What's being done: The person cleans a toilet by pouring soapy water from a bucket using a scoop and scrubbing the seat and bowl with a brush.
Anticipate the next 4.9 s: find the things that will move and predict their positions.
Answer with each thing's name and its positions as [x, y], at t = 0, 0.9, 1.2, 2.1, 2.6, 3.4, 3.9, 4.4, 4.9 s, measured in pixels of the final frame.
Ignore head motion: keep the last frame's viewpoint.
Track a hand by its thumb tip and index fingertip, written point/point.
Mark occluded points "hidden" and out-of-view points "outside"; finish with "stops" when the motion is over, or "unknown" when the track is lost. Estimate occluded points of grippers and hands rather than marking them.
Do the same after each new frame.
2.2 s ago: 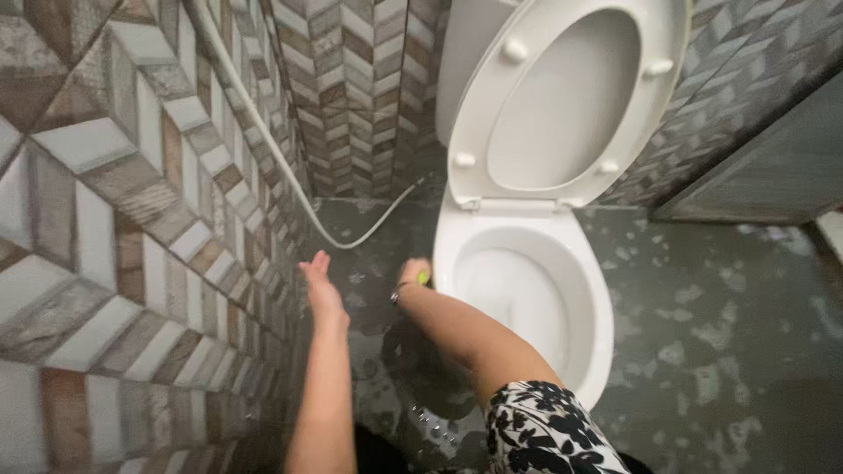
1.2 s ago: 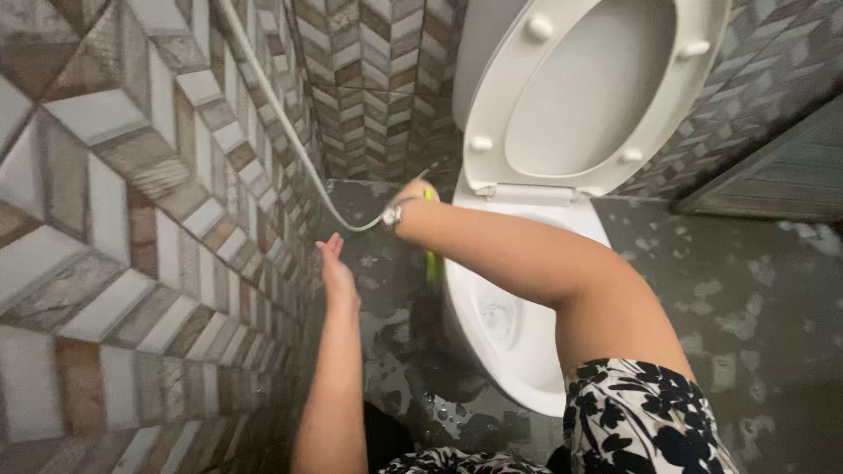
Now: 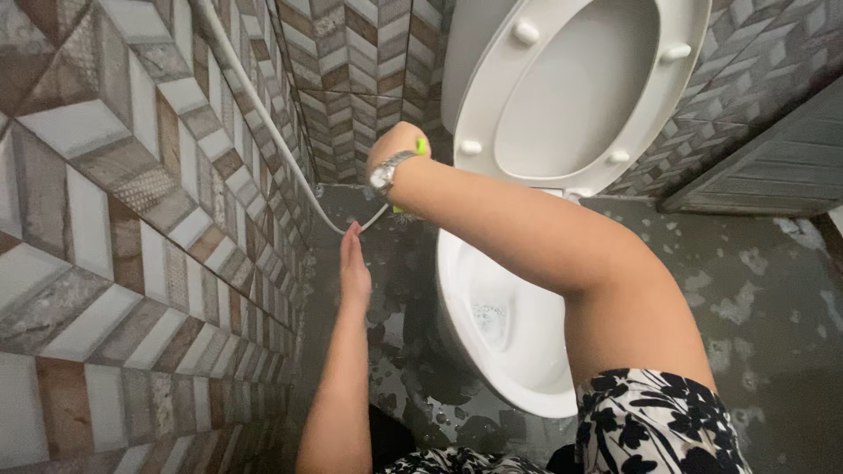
lime green toilet brush: [410, 178] [449, 213] [434, 259] [430, 263] [426, 263] [420, 290] [415, 302] [398, 322] [405, 336]
left hand: [350, 237]/[355, 222] [360, 237]/[369, 236] [399, 256]/[414, 275] [430, 269]/[429, 267] [420, 268]/[422, 266] [417, 292]/[418, 290] [414, 305]/[415, 304] [400, 318]/[400, 310] [408, 328]/[408, 324]
right hand: [399, 189]/[399, 183] [435, 232]/[435, 230] [407, 295]/[412, 285] [554, 299]/[531, 298] [586, 279]/[559, 288] [662, 307]/[628, 317] [572, 269]/[553, 258] [630, 289]/[595, 286] [636, 285]/[597, 286]

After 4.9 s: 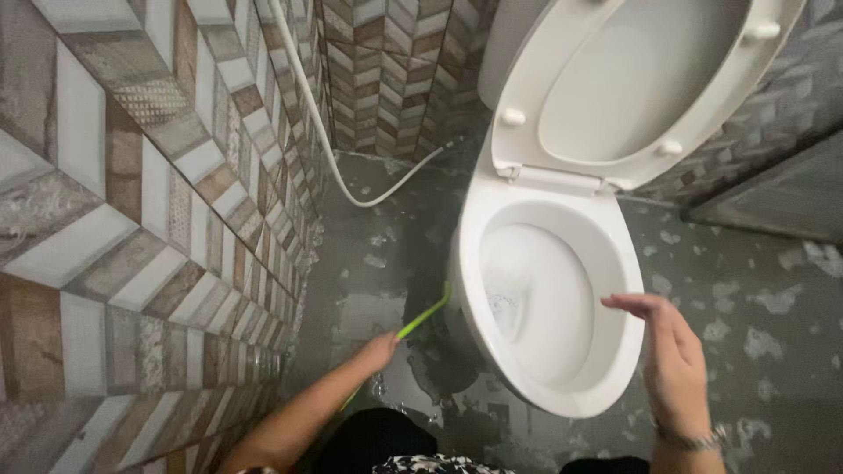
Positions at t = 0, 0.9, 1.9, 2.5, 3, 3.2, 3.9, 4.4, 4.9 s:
lime green toilet brush: [402, 333] [409, 299] [424, 283] [414, 334] [410, 322] [395, 361] [398, 285] [368, 249] [417, 223]
left hand: [405, 326]/[405, 321] [441, 258]/[443, 254] [425, 287]/[424, 280] [410, 340]/[410, 331] [408, 325]/[406, 322] [388, 367]/[388, 368] [396, 287]/[395, 281] [368, 259]/[374, 262] [448, 231]/[434, 242]
right hand: [663, 301]/[618, 298] [668, 295]/[639, 257] [681, 289]/[621, 279] [669, 310]/[613, 307] [591, 295]/[568, 266] [489, 294]/[483, 247] [564, 317]/[561, 274] [542, 335]/[536, 303] [451, 305]/[452, 276]

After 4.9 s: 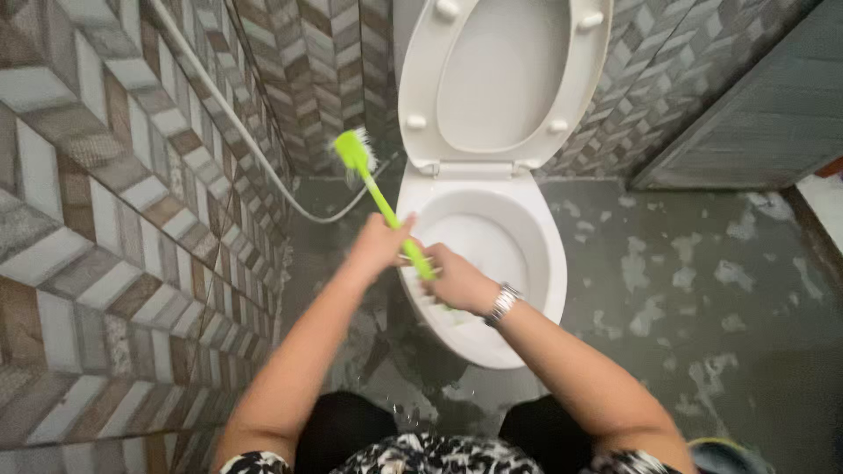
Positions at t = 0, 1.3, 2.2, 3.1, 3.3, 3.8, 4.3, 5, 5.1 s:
lime green toilet brush: [386, 213] [486, 205] [542, 209] [593, 238] [583, 222] [584, 234] [598, 251] [627, 340] [619, 341]
left hand: [414, 218]/[405, 231] [282, 171]/[303, 171] [293, 188]/[308, 185] [313, 190]/[321, 189] [318, 185]/[323, 183] [325, 192]/[329, 190] stops
right hand: [422, 283]/[423, 258] [510, 214]/[512, 214] [555, 221]/[562, 228] [617, 261]/[621, 266] [597, 234]/[598, 229] [601, 251]/[604, 252] [621, 273]/[626, 271] [663, 369]/[666, 364] [657, 382]/[661, 372]

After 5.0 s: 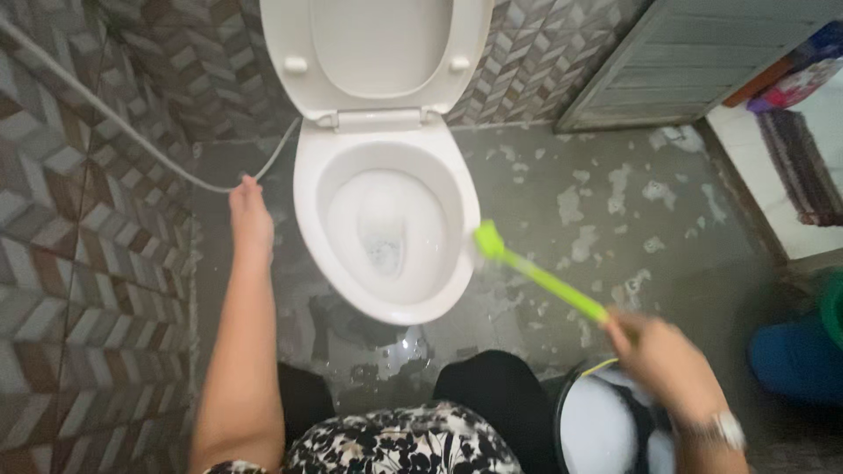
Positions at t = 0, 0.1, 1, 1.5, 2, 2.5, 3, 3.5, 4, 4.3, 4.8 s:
lime green toilet brush: [569, 294] [563, 296] [559, 261] [544, 251] [525, 239] [505, 195] [483, 209] [487, 166] [505, 174] [559, 106] [482, 96]
left hand: [248, 180]/[253, 182] [243, 182]/[250, 184] [239, 182]/[246, 187] [252, 179]/[256, 181] [243, 176]/[255, 183] [243, 178]/[247, 180] [247, 177]/[253, 177] [248, 173]/[253, 174] [251, 176]/[258, 177] [244, 177]/[249, 180] [299, 169]/[300, 163]
right hand: [603, 317]/[607, 311] [598, 330]/[603, 319] [587, 289]/[589, 283] [563, 270]/[566, 261] [554, 262]/[556, 264] [524, 211]/[527, 207] [505, 223]/[508, 218] [501, 178]/[509, 182] [523, 186]/[529, 183] [582, 150]/[585, 133] [502, 166]/[508, 145]

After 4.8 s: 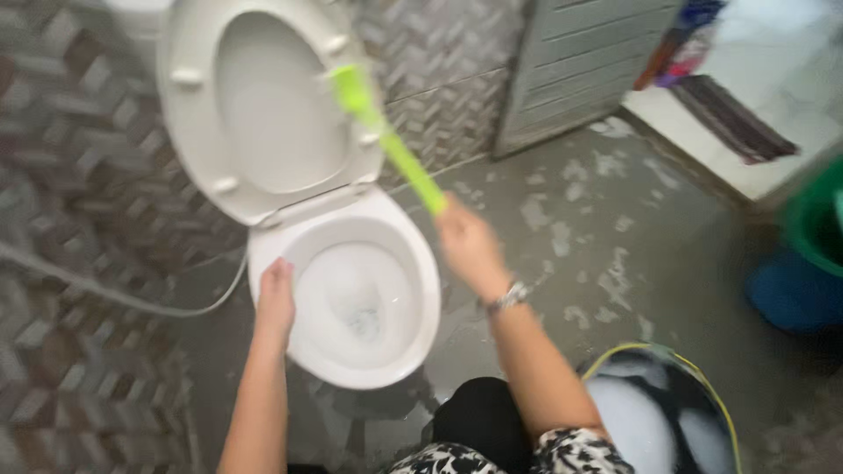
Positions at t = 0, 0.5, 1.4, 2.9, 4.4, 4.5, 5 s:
lime green toilet brush: [408, 165] [319, 231] [282, 261] [439, 253] [510, 272] [500, 269] [356, 264]
blue plastic water scoop: hidden outside outside [525, 314] [655, 374] [685, 370] [573, 237]
left hand: [281, 262]/[283, 258] [331, 233]/[327, 223] [292, 269]/[294, 258] [439, 267]/[444, 259] [511, 283]/[517, 278] [501, 280]/[507, 275] [365, 264]/[372, 258]
right hand: [441, 213]/[444, 195] [361, 252]/[357, 235] outside [521, 328]/[526, 333] [657, 394]/[649, 408] [689, 401]/[689, 417] [642, 218]/[616, 239]

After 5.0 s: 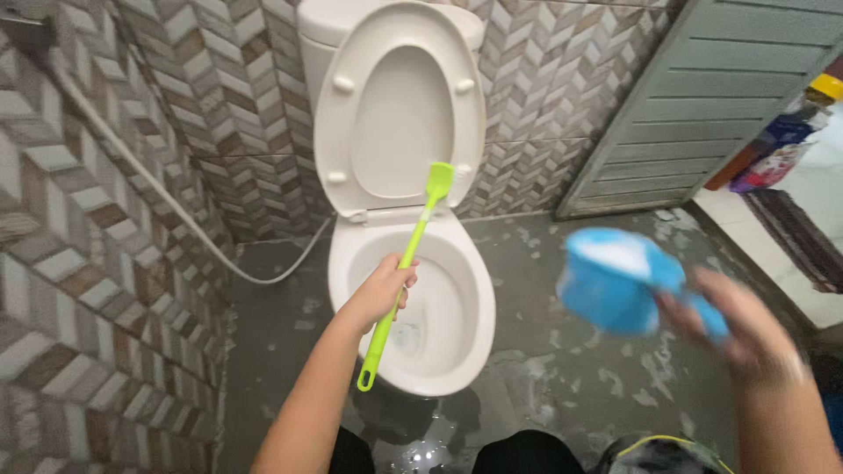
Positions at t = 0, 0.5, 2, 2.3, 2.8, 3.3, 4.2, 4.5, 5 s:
lime green toilet brush: [403, 270] [348, 272] [346, 266] [343, 264] [356, 271] [377, 265] [443, 261] [462, 258] [432, 146]
blue plastic water scoop: [622, 280] [444, 61] [507, 110] [510, 25] [585, 78] [739, 458] [680, 468] hidden hidden
left hand: [412, 271]/[418, 267] [362, 259]/[364, 263] [360, 250]/[360, 255] [356, 251]/[356, 256] [368, 258]/[367, 264] [390, 253]/[387, 259] [445, 251]/[457, 261] [467, 254]/[471, 257] [322, 256]/[322, 247]
right hand: [695, 275]/[664, 291] [478, 53]/[484, 54] [518, 99]/[523, 111] [454, 34]/[457, 38] [648, 76]/[637, 84] outside [507, 285]/[492, 276] [456, 300]/[451, 287] [453, 191]/[457, 176]

